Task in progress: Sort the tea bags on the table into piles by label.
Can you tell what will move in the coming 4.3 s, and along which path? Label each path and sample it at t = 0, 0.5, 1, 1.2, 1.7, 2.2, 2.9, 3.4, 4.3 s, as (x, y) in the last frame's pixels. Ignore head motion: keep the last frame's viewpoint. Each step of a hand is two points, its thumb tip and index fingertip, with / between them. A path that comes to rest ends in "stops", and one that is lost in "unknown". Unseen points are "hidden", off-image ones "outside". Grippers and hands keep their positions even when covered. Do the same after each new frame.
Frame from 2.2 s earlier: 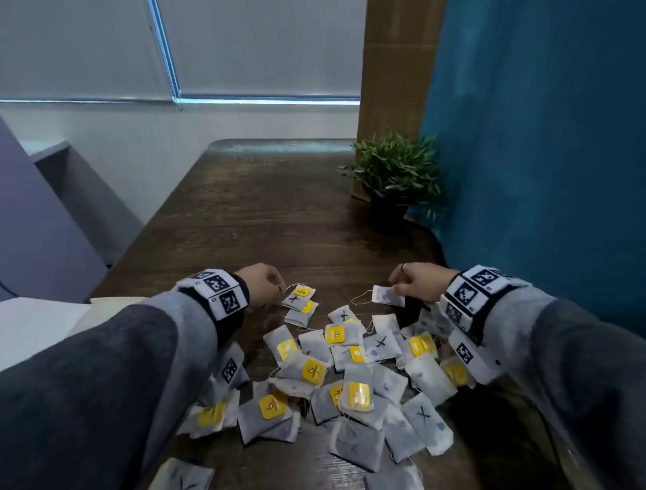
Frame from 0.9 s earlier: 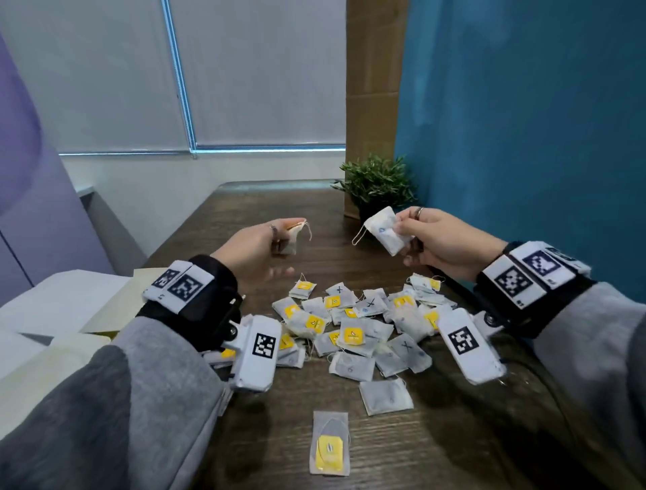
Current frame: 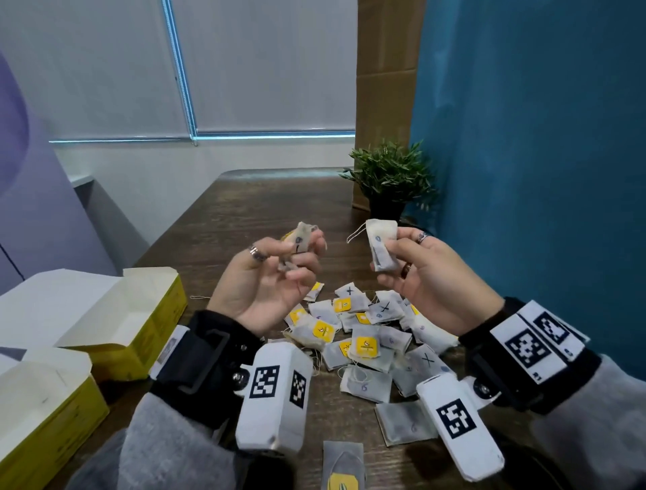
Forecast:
tea bag with yellow tag: (300, 240) (293, 259) (294, 283) (287, 285) hidden hidden hidden hidden hidden
tea bag with blue mark: (382, 245) (349, 251) (299, 270) (287, 274) hidden hidden hidden hidden hidden
tea bag marked X: (385, 310) (385, 310) (385, 310) (371, 304) (332, 286) (303, 284) (298, 283) (298, 286) hidden
white tea bag: hidden hidden hidden hidden hidden hidden (449, 271) (444, 286) (444, 286)
handful of tea bags: hidden hidden hidden hidden (318, 297) (302, 286) (297, 286) (298, 288) (370, 372)
left hand: (297, 241)/(324, 232) (302, 239)/(330, 247) (291, 242)/(320, 254) (300, 239)/(309, 252) (327, 256)/(354, 254) (317, 267)/(327, 254) (310, 267)/(316, 255) (309, 271)/(317, 259) (376, 384)/(372, 365)
right hand: (384, 242)/(381, 235) (357, 245)/(362, 238) (371, 287)/(368, 290) (380, 319)/(378, 311) (330, 269)/(332, 266) (425, 349)/(421, 333) (428, 263)/(431, 260) (381, 357)/(395, 340) (400, 381)/(403, 354)

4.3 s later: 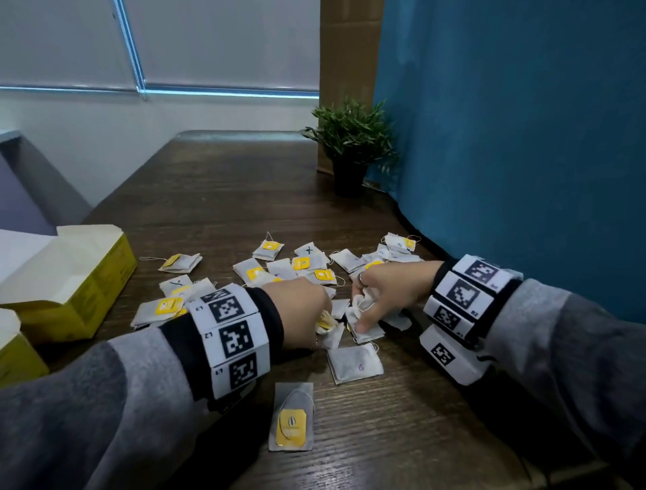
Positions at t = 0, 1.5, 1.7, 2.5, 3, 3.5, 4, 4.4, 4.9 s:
bunch of tea bags: (365, 308) (396, 225) (410, 244) (369, 197) (344, 208) (355, 218) stops
handful of tea bags: (324, 322) (327, 273) (346, 342) (268, 205) (215, 194) (205, 222) (205, 224) (189, 222) (189, 222)
left hand: (329, 332)/(326, 316) (344, 289)/(338, 299) (350, 374)/(330, 348) (290, 188)/(312, 196) (219, 204)/(227, 203) (201, 209)/(195, 217) (205, 228)/(206, 224) (196, 277)/(203, 257) (219, 262)/(237, 261)
right hand: (352, 329)/(356, 305) (381, 219)/(385, 204) (392, 253)/(391, 247) (358, 199)/(364, 184) (332, 215)/(344, 217) (351, 213)/(366, 201) (375, 206)/(378, 208) (374, 266)/(373, 249) (367, 274)/(362, 268)

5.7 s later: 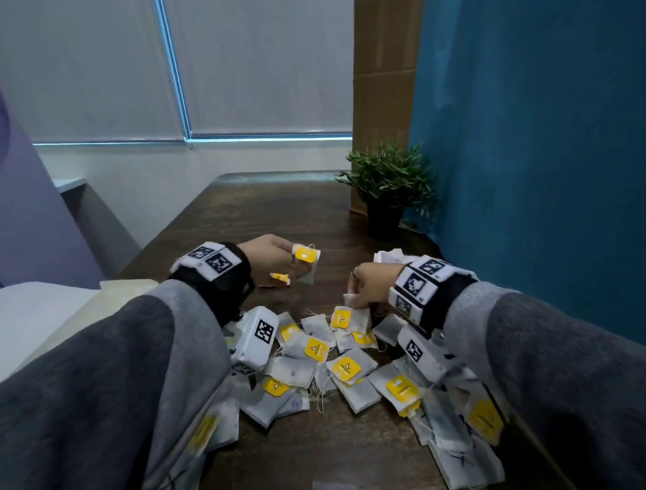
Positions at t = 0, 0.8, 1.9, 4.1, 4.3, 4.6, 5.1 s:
tea bag with yellow tag: (305, 263) (264, 285) hidden hidden hidden hidden hidden
tea bag marked X: (350, 300) (344, 293) (308, 351) hidden hidden hidden hidden
tea bag with yellow tag: (287, 328) hidden hidden hidden (285, 316) (273, 262) (257, 272)
tea bag with yellow tag marked 4: (308, 348) (308, 348) (308, 348) (308, 348) (308, 348) (293, 317) (249, 345)
white tea bag: (389, 321) (389, 321) (389, 321) (389, 321) (389, 321) (388, 328) (364, 284)
left hand: (302, 268)/(312, 266) (289, 275)/(297, 269) (324, 407)/(370, 304) unknown
right hand: (344, 297)/(353, 301) (351, 289)/(340, 269) (326, 307)/(315, 308) (407, 262)/(401, 258) (387, 289)/(401, 300) (385, 343)/(391, 327) (366, 278)/(364, 277)

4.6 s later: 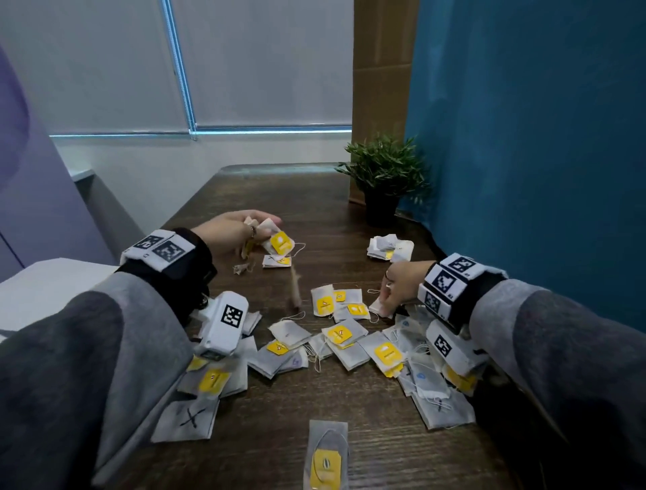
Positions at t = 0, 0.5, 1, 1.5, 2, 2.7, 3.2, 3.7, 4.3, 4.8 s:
tea bag with yellow tag: (277, 240) (262, 247) (288, 244) (280, 250) (280, 238) (268, 238) (273, 254) (288, 266) (291, 284) (273, 272)
tea bag with yellow tag marked 4: (295, 287) (257, 307) (275, 316) (297, 328) (288, 301) (327, 262) (328, 263) (312, 261) hidden hidden
white tea bag: (382, 305) (358, 263) (321, 304) (328, 329) (309, 340) (354, 286) (363, 281) (347, 283) (335, 300) (375, 278)
left hand: (269, 232)/(280, 224) (262, 240)/(282, 229) (284, 254)/(293, 219) (281, 242)/(291, 231) (269, 236)/(276, 229) (261, 241)/(260, 216) (253, 261)/(252, 246) (271, 247)/(304, 265) (294, 304)/(305, 285) (269, 283)/(274, 273)
right hand: (378, 316)/(384, 303) (360, 255)/(358, 254) (294, 291)/(312, 269) (299, 314)/(283, 322) (278, 333)/(272, 325) (327, 267)/(327, 263) (336, 259)/(337, 270) (322, 261)/(326, 271) (313, 273)/(312, 283) (372, 226)/(328, 252)

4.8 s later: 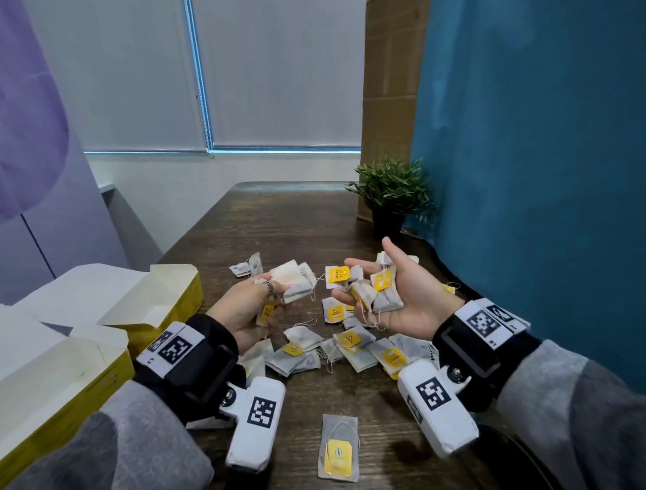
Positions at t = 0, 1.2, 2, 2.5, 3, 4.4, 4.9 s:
tea bag with yellow tag: (256, 324) (256, 324) (256, 324) (255, 318) (265, 247) (273, 272) (274, 272)
tea bag with yellow tag and blue mark: (334, 310) (334, 310) (334, 310) (341, 307) (347, 246) (356, 251) (356, 256)
tea bag with blue mark: (357, 305) (357, 305) (357, 305) (355, 292) (353, 275) (305, 283) (307, 277)
left hand: (287, 289)/(292, 280) (321, 255)/(333, 257) (264, 271)/(263, 261) (263, 327)/(254, 314) (273, 235)/(288, 235) (283, 290)/(300, 279) (288, 279)/(312, 271)
right hand: (381, 239)/(341, 262) (324, 253)/(325, 245) (367, 260)/(374, 253) (339, 314)/(344, 300) (344, 252)/(347, 244) (366, 253)/(360, 251) (361, 259)/(361, 247)

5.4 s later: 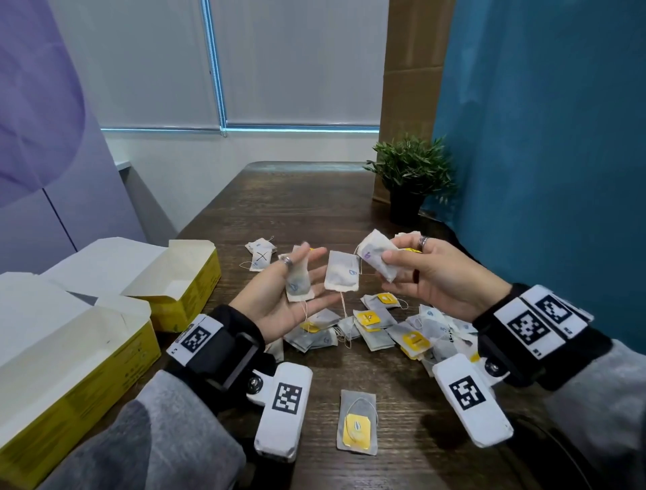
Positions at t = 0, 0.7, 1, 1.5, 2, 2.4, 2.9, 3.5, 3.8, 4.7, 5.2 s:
tea bag with yellow tag: (297, 276) (310, 286) (286, 237) (268, 250) hidden hidden hidden hidden hidden hidden hidden
tea bag with yellow tag and blue mark: (380, 254) (343, 276) (395, 225) (416, 251) hidden hidden hidden hidden hidden hidden hidden
tea bag with blue mark: (342, 271) (334, 306) (290, 253) (265, 264) hidden hidden hidden hidden hidden hidden hidden
tea bag marked 6: (320, 315) (320, 315) (320, 315) (320, 315) (320, 315) (323, 315) (326, 236) (320, 237) (319, 258) (299, 258) (275, 248)
tea bag with yellow tag marked 6: (382, 301) (382, 301) (382, 301) (382, 301) (380, 301) (386, 291) (393, 232) (386, 239) (381, 245) (310, 268) (279, 274)
left hand: (312, 246)/(332, 251) (339, 305)/(349, 290) (285, 249)/(298, 252) (263, 252)/(271, 244) (316, 282)/(314, 276) (321, 316)/(315, 306) (312, 239)/(322, 233) (315, 250)/(326, 222) (306, 252)/(316, 242) (304, 256)/(305, 248) (275, 263)/(274, 235)
right hand: (381, 254)/(389, 246) (342, 275)/(349, 271) (393, 226)/(402, 221) (417, 246)/(422, 245) (377, 292)/(369, 282) (387, 301)/(392, 285) (385, 238)/(387, 231) (377, 261)/(372, 220) (369, 248)/(364, 224) (337, 255)/(337, 249) (370, 331)/(366, 311)

